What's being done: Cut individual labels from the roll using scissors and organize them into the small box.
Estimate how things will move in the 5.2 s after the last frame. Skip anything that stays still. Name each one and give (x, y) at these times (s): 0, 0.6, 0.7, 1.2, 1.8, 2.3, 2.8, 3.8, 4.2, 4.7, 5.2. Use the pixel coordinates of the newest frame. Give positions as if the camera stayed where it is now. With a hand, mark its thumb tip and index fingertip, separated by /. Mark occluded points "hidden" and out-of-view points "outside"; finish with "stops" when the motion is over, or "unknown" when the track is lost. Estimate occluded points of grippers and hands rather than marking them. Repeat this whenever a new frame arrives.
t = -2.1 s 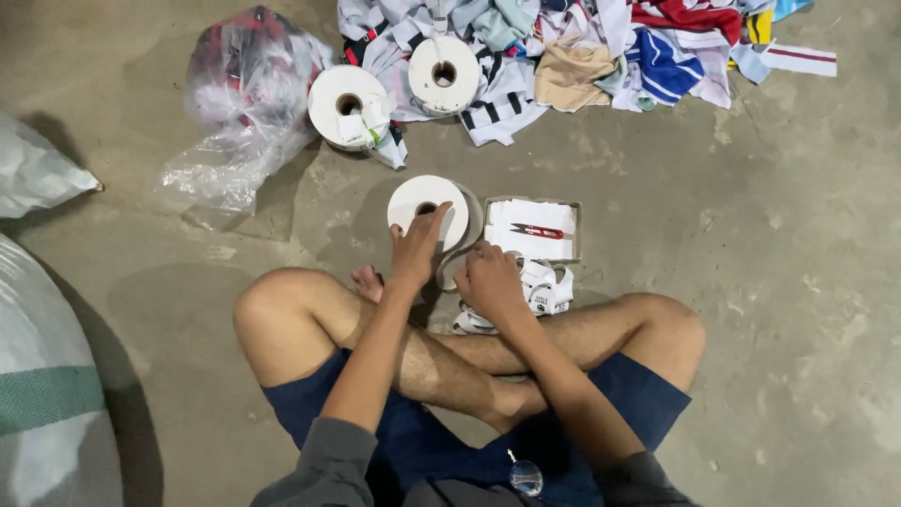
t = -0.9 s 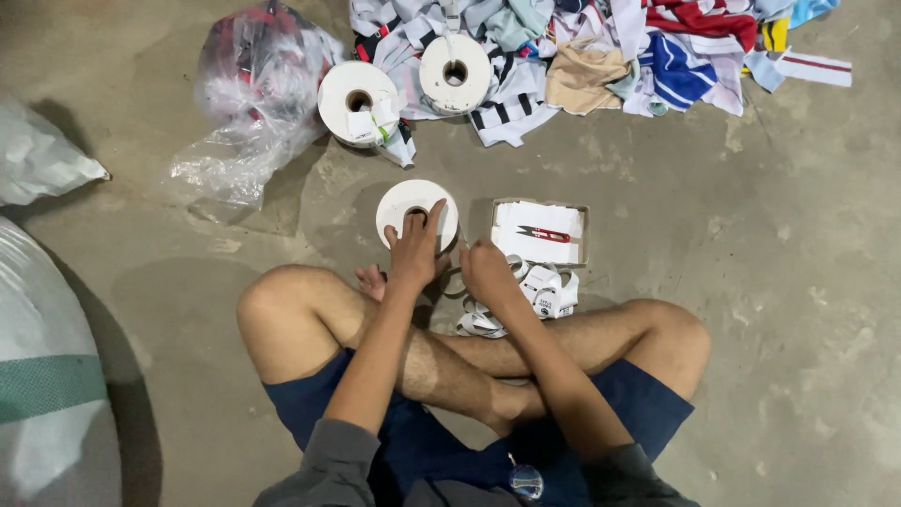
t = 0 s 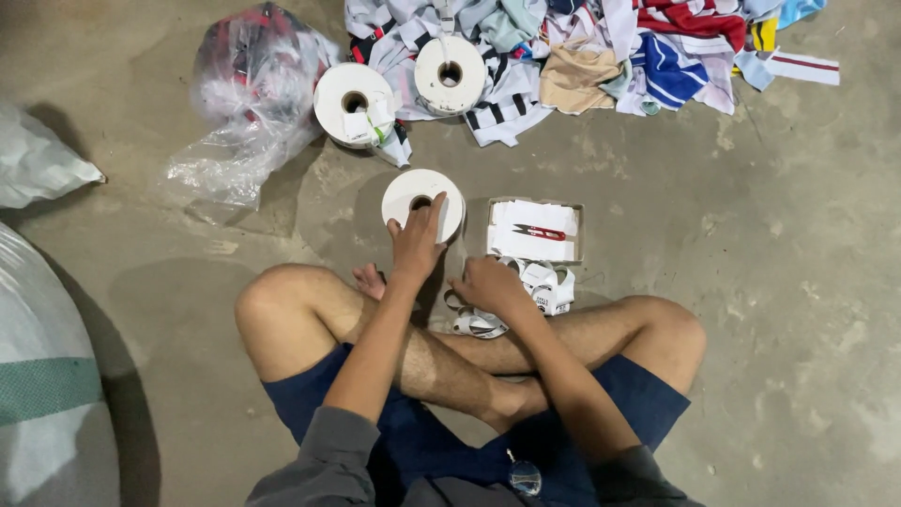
printed white label strip: (532, 293) (535, 294) (535, 292) (534, 290) (489, 268) (482, 266) (482, 250) (467, 264) (484, 267) stops
left hand: (434, 243)/(444, 194) (423, 250)/(444, 193) (429, 243)/(446, 190) (506, 303)/(523, 266) (478, 256)/(497, 223) (446, 233)/(455, 217) (417, 228)/(424, 206) (524, 303)/(536, 299) (488, 242)/(502, 227) (485, 251)/(499, 230) (492, 276)/(500, 232)
right hand: (453, 281)/(472, 288) (475, 278)/(477, 277) (467, 284)/(470, 281) (539, 289)/(571, 283) (539, 258)/(538, 241) (515, 297)/(514, 260) (575, 263)/(581, 247) (538, 272)/(539, 268) (497, 312)/(486, 300) (492, 318)/(483, 307) (522, 285)/(508, 294)

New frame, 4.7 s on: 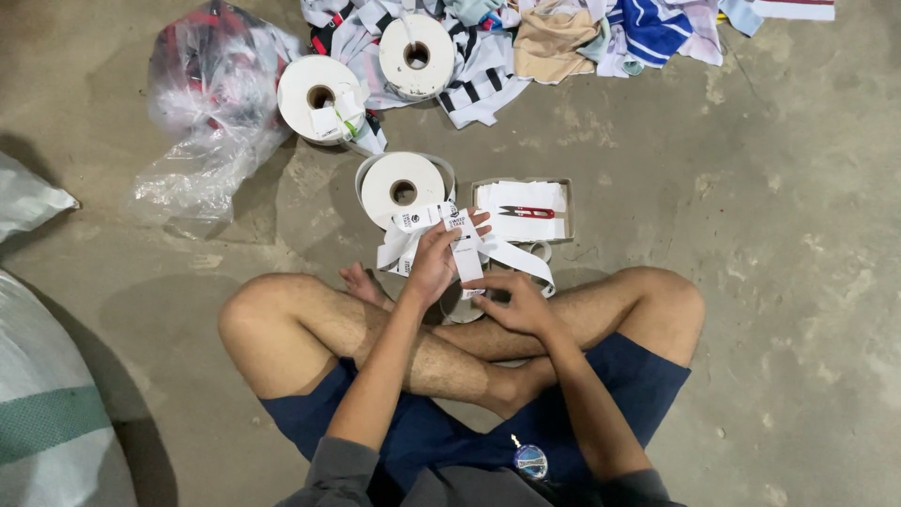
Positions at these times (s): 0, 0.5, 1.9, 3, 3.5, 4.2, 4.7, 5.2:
printed white label strip: (460, 248) (460, 246) (437, 245) stops
red thread snips: (528, 213) (528, 213) (528, 213) (523, 214) (530, 260) (520, 278) (534, 267) (545, 207)
left hand: (460, 231)/(473, 208) (471, 256)/(475, 210) (499, 267)/(503, 265) (490, 267)/(499, 262) (463, 237)/(471, 253) (485, 251)/(487, 266) (484, 246)/(467, 259) (485, 249)/(485, 243)
right hand: (473, 299)/(463, 288) (501, 262)/(489, 273) (503, 259)/(500, 251) (527, 220)/(532, 211) (535, 264)/(531, 250) (506, 278)/(515, 258) (521, 266)/(532, 247) (535, 222)/(556, 200)

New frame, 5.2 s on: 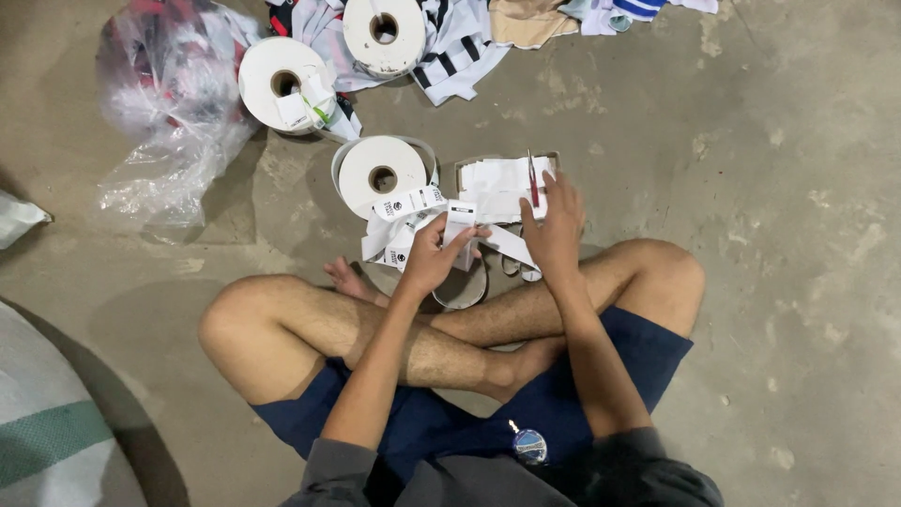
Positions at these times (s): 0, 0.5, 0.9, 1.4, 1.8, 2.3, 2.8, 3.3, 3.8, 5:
left hand: (473, 231)/(473, 224) (490, 245)/(493, 239) (487, 249)/(489, 243) (487, 242)/(485, 249) (486, 244)/(481, 217) (482, 237)/(482, 224) stops
right hand: (524, 198)/(545, 173) (491, 234)/(495, 229) (489, 240)/(496, 217) (483, 245)/(489, 229) (484, 241)/(490, 224) (493, 232)/(496, 224) (495, 230)/(498, 222) (494, 231)/(498, 223) (498, 230)/(499, 225) (484, 236)/(487, 228)

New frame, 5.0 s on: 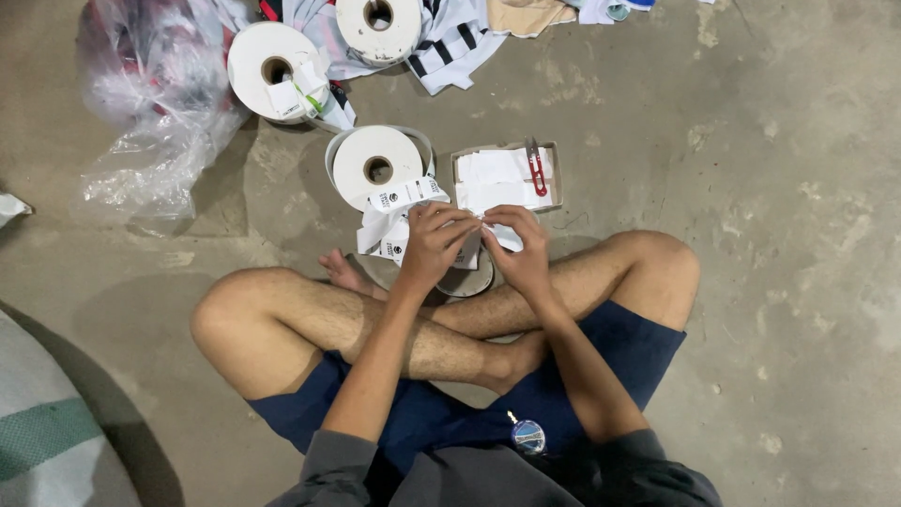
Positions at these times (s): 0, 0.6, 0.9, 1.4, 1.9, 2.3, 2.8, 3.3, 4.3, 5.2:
printed white label strip: (405, 221) (401, 223) (402, 222) (410, 224) (419, 223) (425, 224) (414, 223) stops
red thread snips: (536, 168) (536, 168) (536, 168) (536, 168) (533, 162) (546, 165) (507, 226) stops
left hand: (473, 225)/(478, 221) (468, 222)/(471, 220) (468, 220)/(470, 217) (477, 223)/(474, 218) (447, 201)/(443, 204) (442, 202)/(444, 202) (449, 211)/(456, 211) (457, 208)/(464, 209) (478, 218)/(486, 223) (480, 222)/(488, 221)
right hand: (480, 228)/(483, 219) (489, 223)/(486, 221) (486, 224)/(487, 218) (490, 222)/(490, 220) (527, 176)/(541, 164) (545, 172)/(549, 160) (499, 230)/(505, 208) (501, 228)/(507, 209) (497, 229)/(509, 216) (496, 231)/(506, 222)

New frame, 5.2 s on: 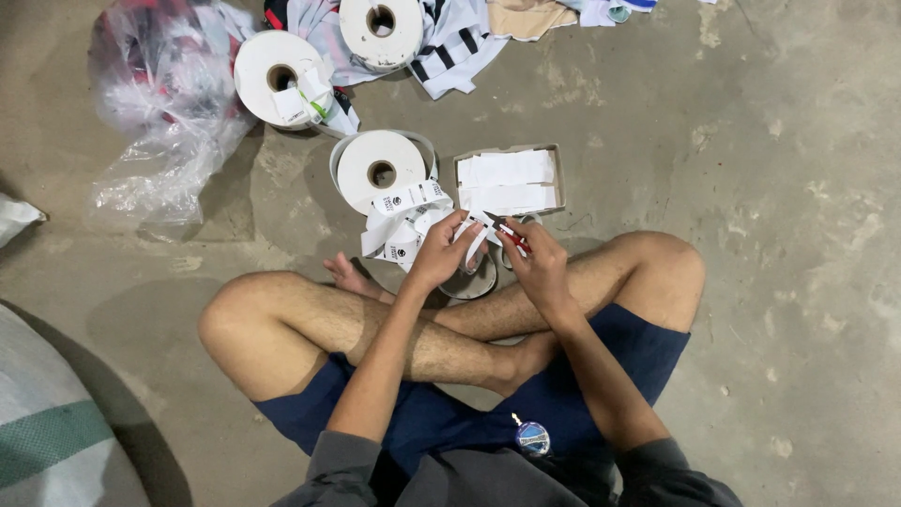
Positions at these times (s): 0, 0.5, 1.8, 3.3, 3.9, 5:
red thread snips: (508, 232) (511, 235) (538, 230) (494, 225) stops
left hand: (481, 225)/(489, 225) (481, 227)/(489, 227) (487, 228)/(488, 220) (452, 204)/(453, 201) (455, 205)/(456, 203) (466, 210)/(467, 208)

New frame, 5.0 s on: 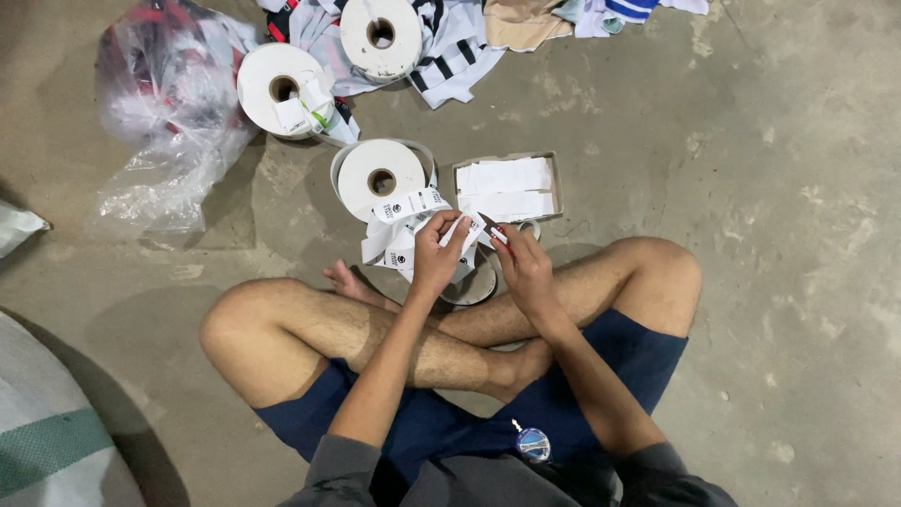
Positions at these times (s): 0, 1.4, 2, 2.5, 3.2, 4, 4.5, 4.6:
red thread snips: (497, 232) (492, 283) (492, 283) (492, 283) (492, 283) (477, 280) (519, 235) (518, 231)
single white label: hidden hidden (497, 219) (549, 157) (514, 179) stops
left hand: (465, 218)/(466, 215) (487, 233)/(484, 231) (482, 232)/(479, 227) (491, 262)/(491, 257) (487, 257)/(488, 248) (420, 211)/(427, 208) (447, 214)/(448, 211) (475, 230)/(467, 221)
right hand: (493, 241)/(499, 227) (500, 237)/(500, 235) (499, 240)/(508, 228) (552, 168)/(557, 167) (522, 192)/(516, 184) (488, 290)/(492, 272) (512, 244)/(511, 236) (500, 238)/(498, 231)

